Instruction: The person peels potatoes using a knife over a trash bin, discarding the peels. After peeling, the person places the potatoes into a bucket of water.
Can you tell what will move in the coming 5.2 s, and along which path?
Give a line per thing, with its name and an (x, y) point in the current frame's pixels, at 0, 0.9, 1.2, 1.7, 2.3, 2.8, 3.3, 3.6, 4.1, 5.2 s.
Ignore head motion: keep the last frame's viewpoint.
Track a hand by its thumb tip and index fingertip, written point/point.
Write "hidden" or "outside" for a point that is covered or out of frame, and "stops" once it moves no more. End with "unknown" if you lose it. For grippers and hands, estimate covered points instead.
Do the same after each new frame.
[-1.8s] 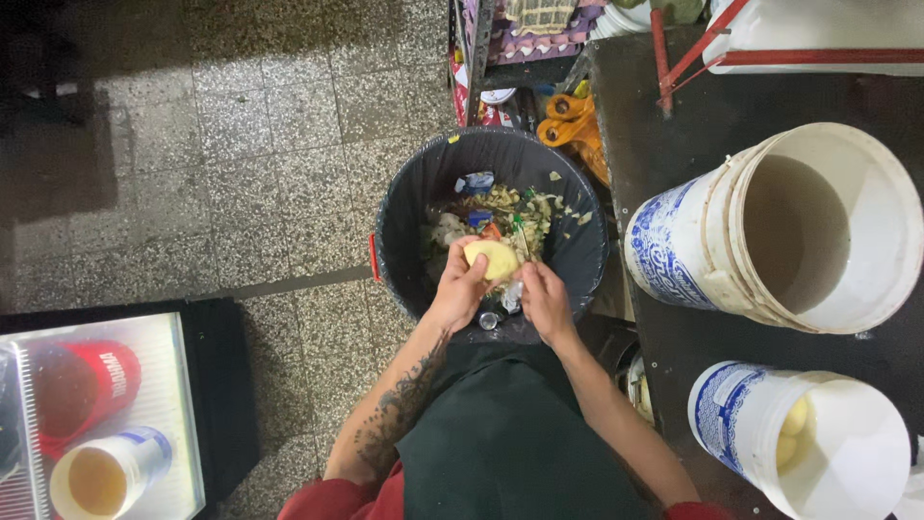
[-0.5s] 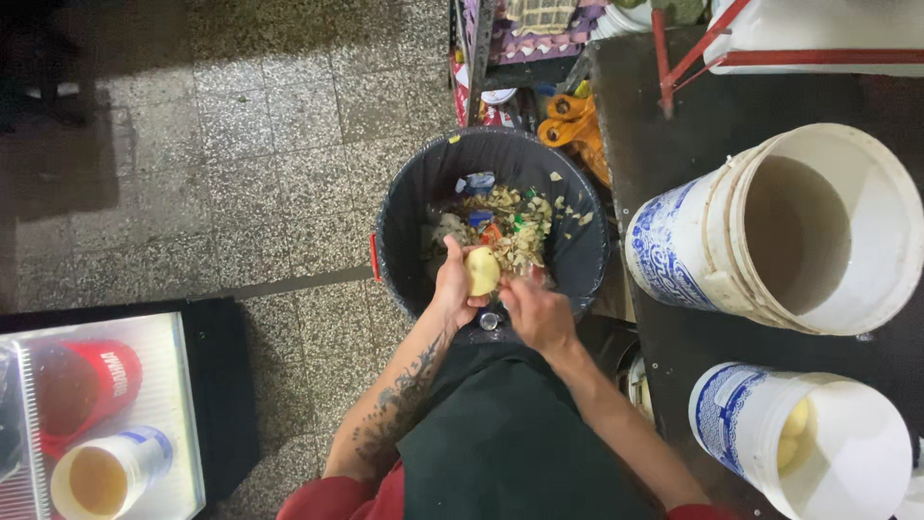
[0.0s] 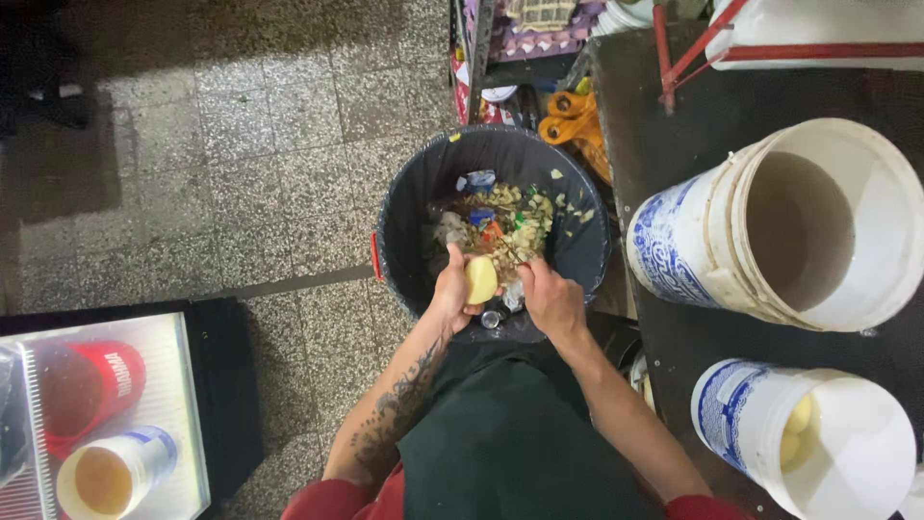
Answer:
yellow potato: (481, 279) (467, 269) (479, 254) (495, 258) (462, 241) (498, 253) (904, 468) (889, 472) (871, 476) hidden
red-handled peeling knife: (520, 264) (569, 256) (541, 279) (514, 279) (611, 268) (566, 361) (643, 414) (707, 471) (696, 460) (648, 360)
left hand: (449, 242)/(485, 263) (425, 232)/(481, 238) (448, 228)/(478, 224) (477, 224)/(499, 229) (426, 202)/(475, 213) (459, 205)/(521, 201) outside (835, 471)/(844, 473) outside/(887, 489) (776, 226)/(765, 231)
right hand: (516, 272)/(532, 278) (576, 262)/(564, 290) (544, 289)/(542, 299) (507, 289)/(520, 294) (622, 274)/(597, 296) (575, 342)/(566, 356) (649, 411)/(635, 410) (712, 469)/(680, 481) (707, 469)/(675, 474) (655, 370)/(634, 370)

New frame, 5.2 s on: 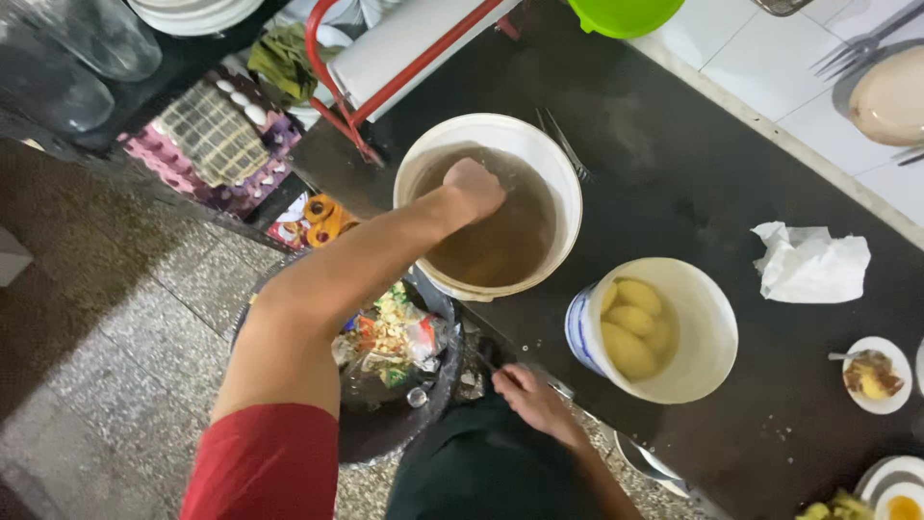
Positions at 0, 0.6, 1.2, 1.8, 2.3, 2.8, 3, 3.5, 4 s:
yellow potato: hidden hidden hidden (516, 168) (456, 192) (275, 338) (297, 361) (340, 363) (356, 383)
red-handled peeling knife: (491, 367) (497, 353) (490, 352) (489, 353) (480, 358) (452, 363) (428, 371) (373, 365) (348, 386)
left hand: (483, 203)/(488, 206) (455, 213)/(454, 206) (485, 213)/(505, 183) (546, 176)/(515, 156) (470, 183)/(447, 152) (244, 332)/(254, 304) (270, 354)/(274, 327) (315, 351)/(340, 343) (325, 376)/(350, 369)
right hand: (495, 375)/(492, 381) (498, 353)/(500, 376) (493, 359)/(505, 373) (491, 360)/(505, 373) (475, 353)/(485, 369) (449, 361)/(455, 373) (426, 371)/(435, 383) (373, 368)/(386, 368) (351, 401)/(367, 385)

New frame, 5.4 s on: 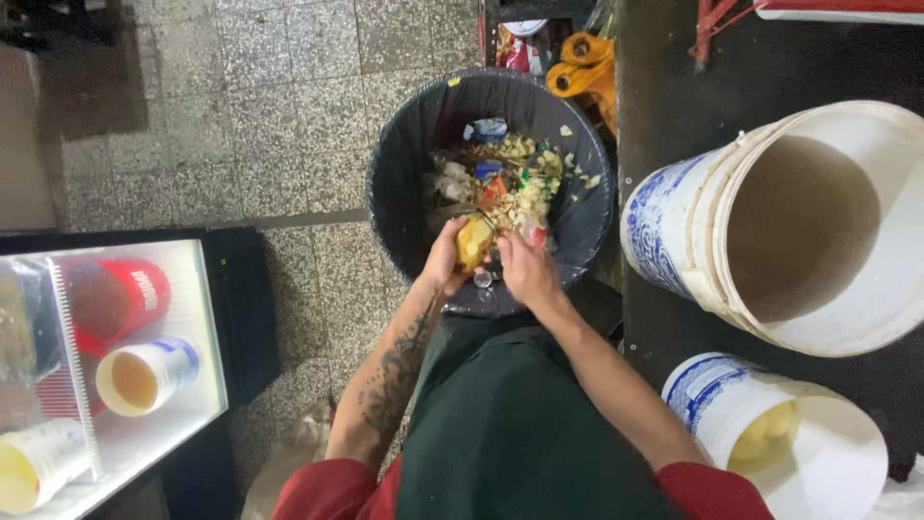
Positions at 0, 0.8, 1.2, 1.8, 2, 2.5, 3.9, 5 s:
red-handled peeling knife: (497, 233) (495, 241) (512, 232) (506, 237) (517, 228) (515, 232) (513, 241) (505, 229)
left hand: (470, 217)/(487, 230) (469, 239)/(468, 228) (449, 212)/(473, 218) (465, 220)/(473, 230) (464, 225)/(473, 236) (458, 215)/(477, 226) (466, 214)/(487, 228) (471, 220)/(490, 228)
right hand: (498, 240)/(507, 248) (495, 241)/(504, 248) (509, 236)/(515, 244) (503, 245)/(512, 247) (514, 233)/(523, 238) (510, 238)/(518, 245) (515, 245)/(518, 251) (506, 243)/(511, 248)

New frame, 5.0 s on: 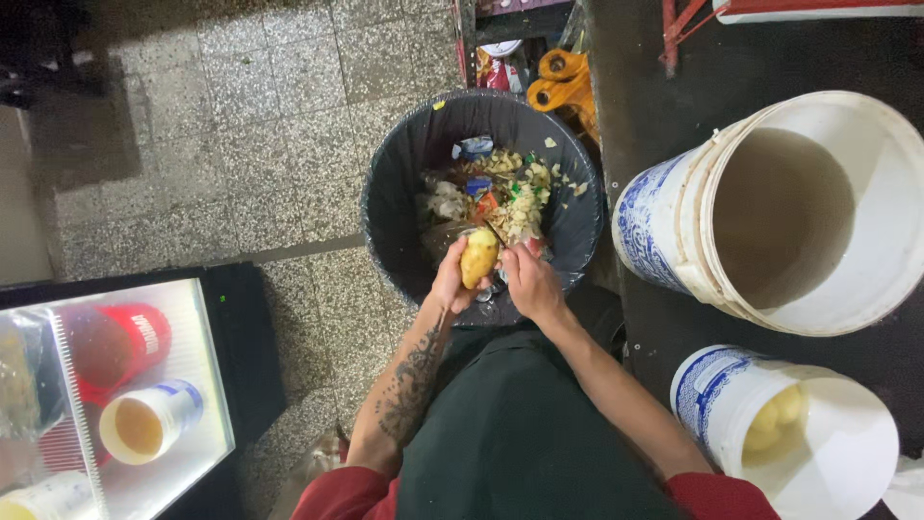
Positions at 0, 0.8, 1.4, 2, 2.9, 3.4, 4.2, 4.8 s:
yellow potato: (479, 257) (475, 247) (473, 250) (479, 253) (476, 255) (471, 235) (479, 248) (471, 248)
red-handled peeling knife: (501, 241) (516, 246) (515, 235) (513, 243) (516, 238) (517, 229) (507, 247) (488, 244)
left hand: (466, 236)/(486, 241) (475, 242)/(472, 232) (454, 228)/(470, 234) (453, 227)/(477, 234) (454, 224)/(484, 243) (451, 224)/(480, 218) (468, 226)/(482, 212) (452, 228)/(458, 230)
right hand: (503, 255)/(507, 259) (511, 258)/(516, 261) (519, 250)/(519, 255) (516, 257)/(515, 252) (521, 252)/(523, 254) (522, 244)/(521, 254) (506, 250)/(510, 251) (495, 254)/(506, 254)

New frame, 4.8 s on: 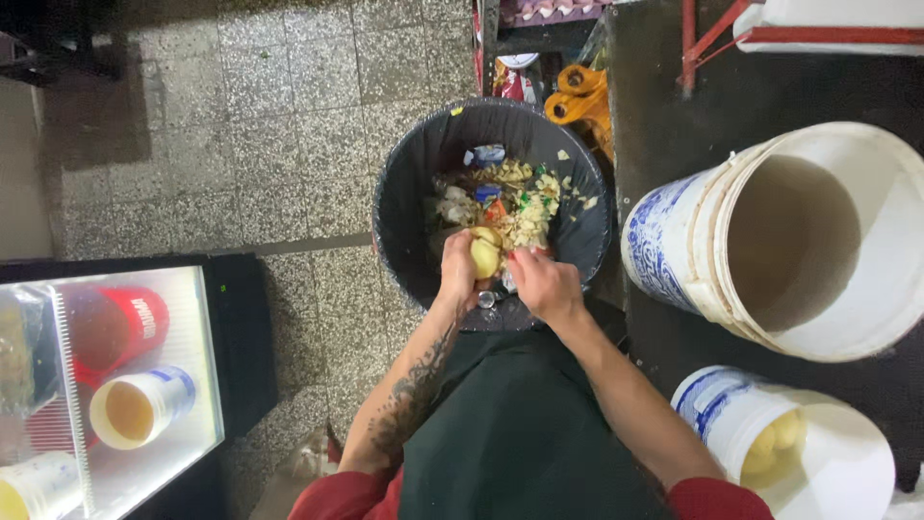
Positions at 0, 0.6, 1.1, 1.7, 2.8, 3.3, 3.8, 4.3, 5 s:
yellow potato: (484, 253) (478, 253) (480, 255) (482, 255) (471, 260) (467, 263) (467, 263) (470, 263) (477, 262)
red-handled peeling knife: (502, 250) (494, 253) (519, 234) (521, 236) (493, 252) (512, 251) (522, 248) (499, 261) (521, 253)
left hand: (466, 231)/(471, 234) (469, 234)/(468, 225) (473, 238)/(477, 238) (477, 240)/(484, 239) (467, 242)/(477, 242) (460, 243)/(474, 244) (461, 246)/(475, 247) (463, 242)/(478, 244) (468, 237)/(494, 244)
right hand: (508, 260)/(519, 260) (495, 266)/(504, 265) (519, 243)/(523, 247) (526, 247)/(533, 251) (494, 263)/(503, 267) (512, 259)/(521, 267) (525, 258)/(535, 263) (500, 273)/(505, 273) (519, 263)/(525, 269)

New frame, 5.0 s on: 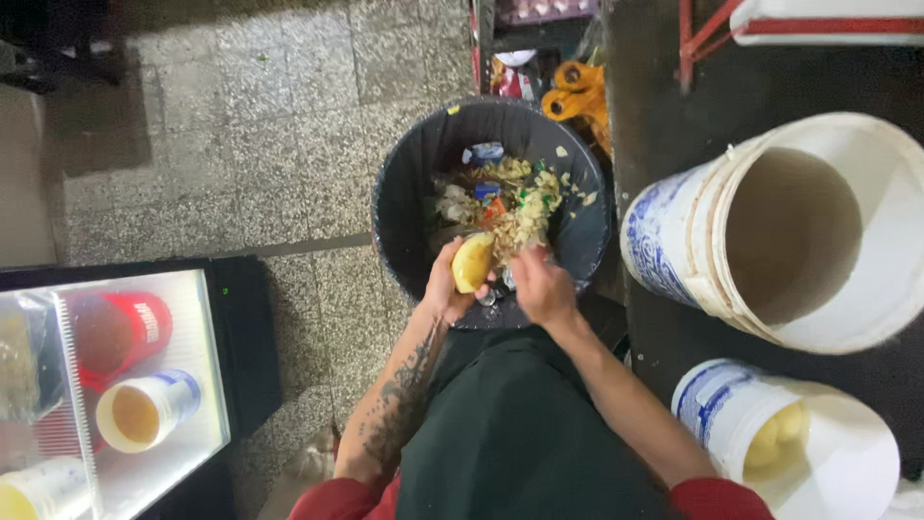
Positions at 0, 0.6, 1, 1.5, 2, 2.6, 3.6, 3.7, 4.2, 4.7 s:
yellow potato: (472, 263) (472, 270) (478, 266) (483, 267) (482, 264) (476, 267) (476, 262) (475, 260) (463, 220) (479, 240)
red-handled peeling knife: (515, 253) (497, 256) (524, 248) (502, 253) (485, 278) (511, 255) (504, 253) (525, 246) (521, 245) (489, 259)
left hand: (462, 238)/(488, 245) (466, 247)/(489, 254) (467, 241)/(491, 249) (471, 244)/(485, 254) (470, 243)/(483, 257) (465, 246)/(475, 257) (470, 239)/(490, 249) (469, 238)/(489, 245) (486, 222)/(439, 198) (464, 215)/(483, 222)
right hand: (514, 263)/(520, 269) (500, 266)/(500, 262) (524, 259)/(529, 266) (506, 269)/(517, 268) (494, 288)/(505, 286) (510, 262)/(519, 268) (502, 263)/(505, 264) (525, 259)/(533, 260) (505, 257)/(515, 260) (494, 266)/(505, 266)

